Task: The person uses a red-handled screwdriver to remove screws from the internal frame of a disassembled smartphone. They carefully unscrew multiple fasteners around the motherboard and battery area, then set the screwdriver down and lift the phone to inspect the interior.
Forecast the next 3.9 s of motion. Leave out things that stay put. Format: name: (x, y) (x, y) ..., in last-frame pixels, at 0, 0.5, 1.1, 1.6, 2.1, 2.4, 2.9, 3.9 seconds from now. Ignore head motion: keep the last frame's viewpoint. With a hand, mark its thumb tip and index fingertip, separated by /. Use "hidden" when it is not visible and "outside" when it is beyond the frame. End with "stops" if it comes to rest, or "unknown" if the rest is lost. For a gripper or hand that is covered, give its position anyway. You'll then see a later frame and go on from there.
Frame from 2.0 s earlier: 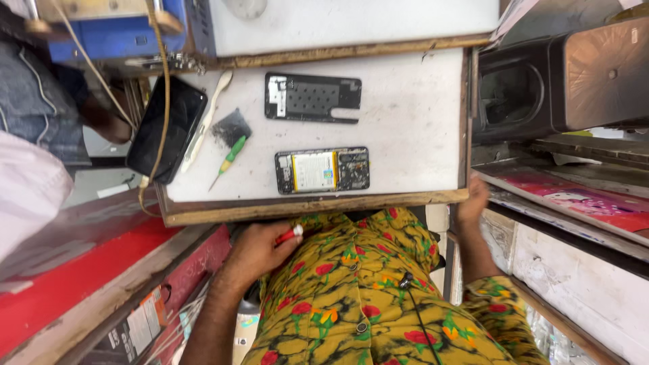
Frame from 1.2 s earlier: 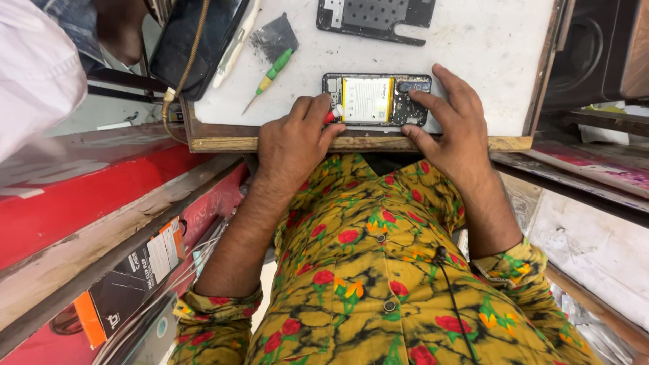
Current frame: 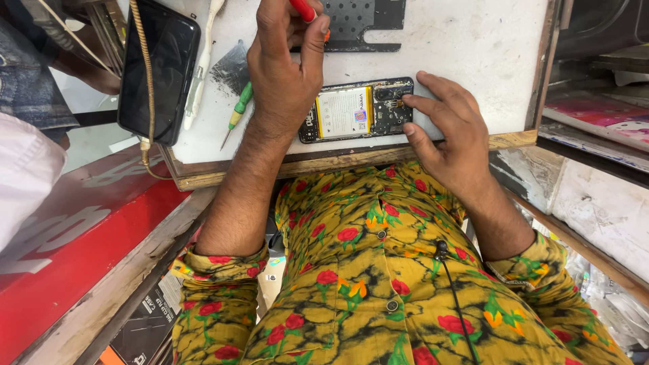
red-handled screwdriver: (307, 13) (303, 10) (314, 19) (307, 13) (327, 31) (359, 53) (336, 71) (280, 129)
left hand: (323, 20)/outside (320, 19)/outside (327, 27)/outside (316, 11)/outside (341, 36)/outside (376, 58)/(343, 20) (354, 74)/(318, 38) (297, 127)/(249, 122)
right hand: (406, 125)/(409, 98) (424, 112)/(424, 95) (428, 107)/(425, 95) (397, 74)/(395, 48) (377, 74)/(380, 64) (383, 73)/(389, 65) (388, 99)/(390, 57) (385, 170)/(386, 130)

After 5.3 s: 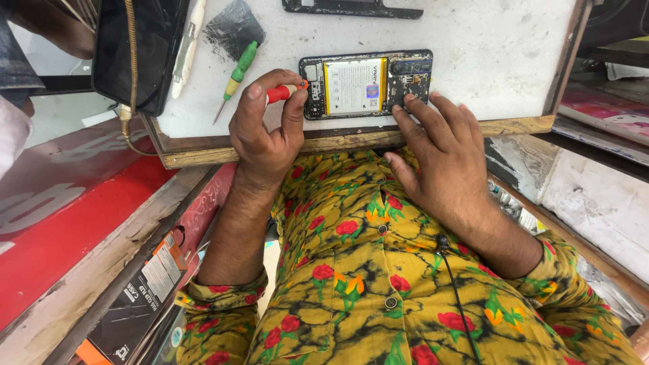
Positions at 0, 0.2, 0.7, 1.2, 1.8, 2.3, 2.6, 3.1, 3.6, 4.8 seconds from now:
red-handled screwdriver: (282, 93) (281, 95) (281, 95) (296, 95) (308, 89) (309, 74) (304, 78) (314, 84) (313, 84) (311, 92)
left hand: (303, 90)/(259, 83) (301, 92)/(257, 88) (305, 93)/(262, 92) (311, 96)/(289, 95) (307, 104)/(318, 81) (300, 105)/(314, 78) (299, 104)/(308, 79) (316, 107)/(327, 88) (315, 103)/(321, 80) (317, 109)/(323, 93)
right hand: (391, 161)/(398, 109) (390, 160)/(397, 110) (389, 161)/(397, 109) (390, 161)/(397, 110) (389, 162)/(395, 109) (390, 162)/(398, 110) (390, 160)/(397, 110) (391, 160)/(397, 110) (391, 162)/(398, 111) (400, 137)/(399, 109)

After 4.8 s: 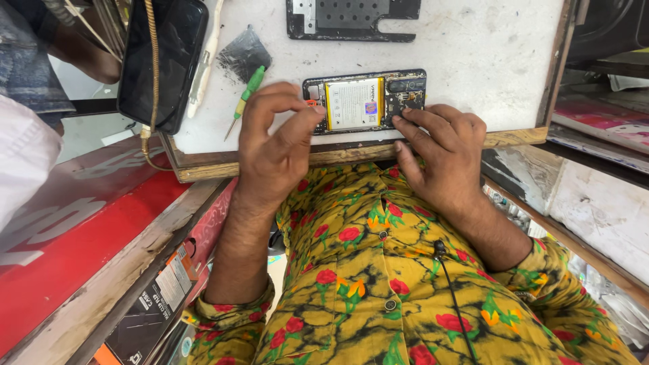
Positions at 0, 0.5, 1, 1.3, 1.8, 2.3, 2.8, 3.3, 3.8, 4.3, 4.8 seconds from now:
red-handled screwdriver: (313, 105) (270, 70) (309, 17) (327, 39) (385, 51) (389, 52) (400, 62) (438, 94) (447, 92) (444, 92) (439, 80)
left hand: (320, 121)/(325, 106) (288, 73)/(233, 41) (323, 22)/outside (350, 51)/outside (412, 66)/(371, 4) (416, 67)/(377, 0) (423, 78)/(398, 19) (429, 117)/(478, 100) (445, 119)/(494, 94) (435, 119)/(484, 96) (428, 103)/(473, 72)
right hand: (399, 147)/(397, 120) (406, 139)/(400, 122) (410, 135)/(405, 121) (407, 132)/(405, 113) (407, 129)/(404, 113) (408, 128)/(405, 114) (409, 130)/(405, 115) (406, 136)/(408, 117) (410, 138)/(410, 117) (410, 141)/(410, 115) (409, 135)/(412, 118)

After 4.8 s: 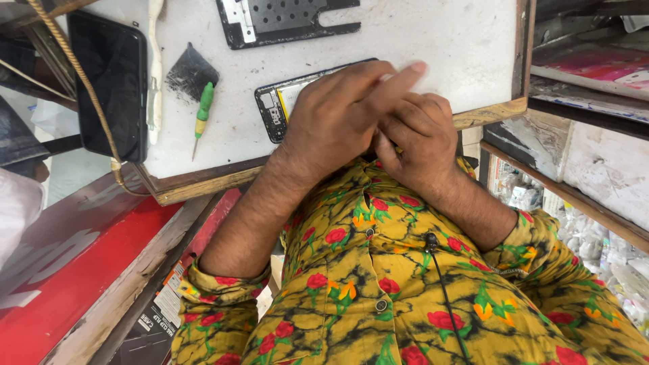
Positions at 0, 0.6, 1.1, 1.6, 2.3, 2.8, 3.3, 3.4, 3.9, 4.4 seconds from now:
red-handled screwdriver: (388, 79) (344, 84) (285, 106) (240, 111) (227, 60) (270, 5) outside (298, 3) (304, 118) (309, 119)
left hand: (387, 101)/(415, 70) (363, 89)/(329, 55) (311, 108)/(249, 80) (268, 107)/(191, 95) (254, 56)/(176, 22) (295, 14)/outside (315, 0)/outside (314, 6)/outside (325, 124)/(271, 81) (331, 126)/(279, 84)
right hand: (382, 132)/(380, 116) (382, 126)/(375, 106) (365, 127)/(365, 90) stops

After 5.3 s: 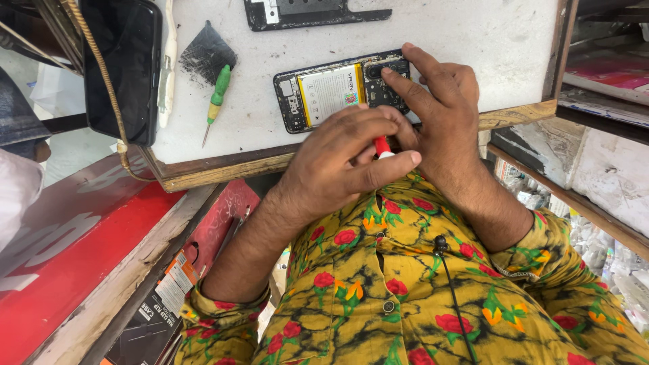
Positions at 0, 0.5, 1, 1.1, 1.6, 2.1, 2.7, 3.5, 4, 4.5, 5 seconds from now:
red-handled screwdriver: (381, 144) (385, 141) (380, 134) (385, 142) (393, 143) (397, 141) (389, 147) (335, 125) (301, 112) (158, 122) (163, 136)
left hand: (383, 155)/(417, 158) (385, 155)/(418, 153) (385, 155)/(415, 150) (384, 151)/(417, 148) (398, 155)/(430, 149) (394, 154)/(433, 151) (393, 158)/(431, 156) (373, 131)/(375, 113) (318, 112)/(274, 92) (187, 115)/(101, 116) (192, 130)/(112, 127)
right hand: (385, 112)/(386, 73) (390, 111)/(388, 72) (390, 115)/(389, 73) (391, 115)/(388, 72) (383, 113)/(387, 74) (394, 119)/(391, 75) (390, 121)/(390, 78) (388, 117)/(391, 76) (399, 111)/(399, 77) (420, 100)/(415, 88) (426, 97)/(419, 94)

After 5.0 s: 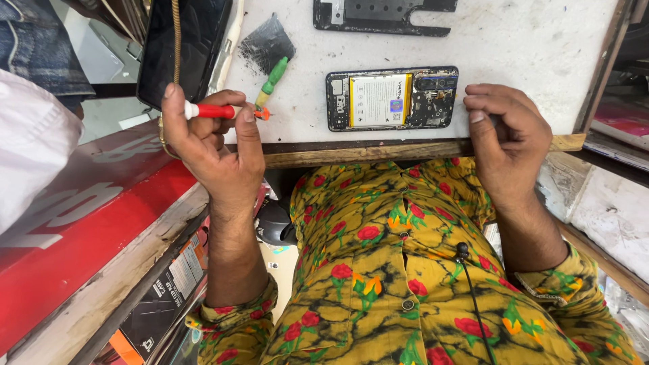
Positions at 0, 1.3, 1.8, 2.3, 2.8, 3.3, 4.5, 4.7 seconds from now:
red-handled screwdriver: (223, 112) (311, 35) (356, 55) (427, 36) (429, 38) (431, 51) (453, 80) (461, 75)
left hand: (249, 110)/(181, 94) (327, 39)/outside (374, 63)/(318, 15) (438, 51)/outside (436, 53)/outside (447, 65)/(417, 3) (457, 113)/(457, 96) (463, 116)/(461, 95)
right hand: (477, 109)/(470, 106) (478, 107)/(472, 100) (478, 108)/(476, 96) (447, 115)/(453, 85) (446, 113)/(452, 84) (464, 102)/(475, 83) (463, 110)/(468, 103) (464, 112)/(470, 105)

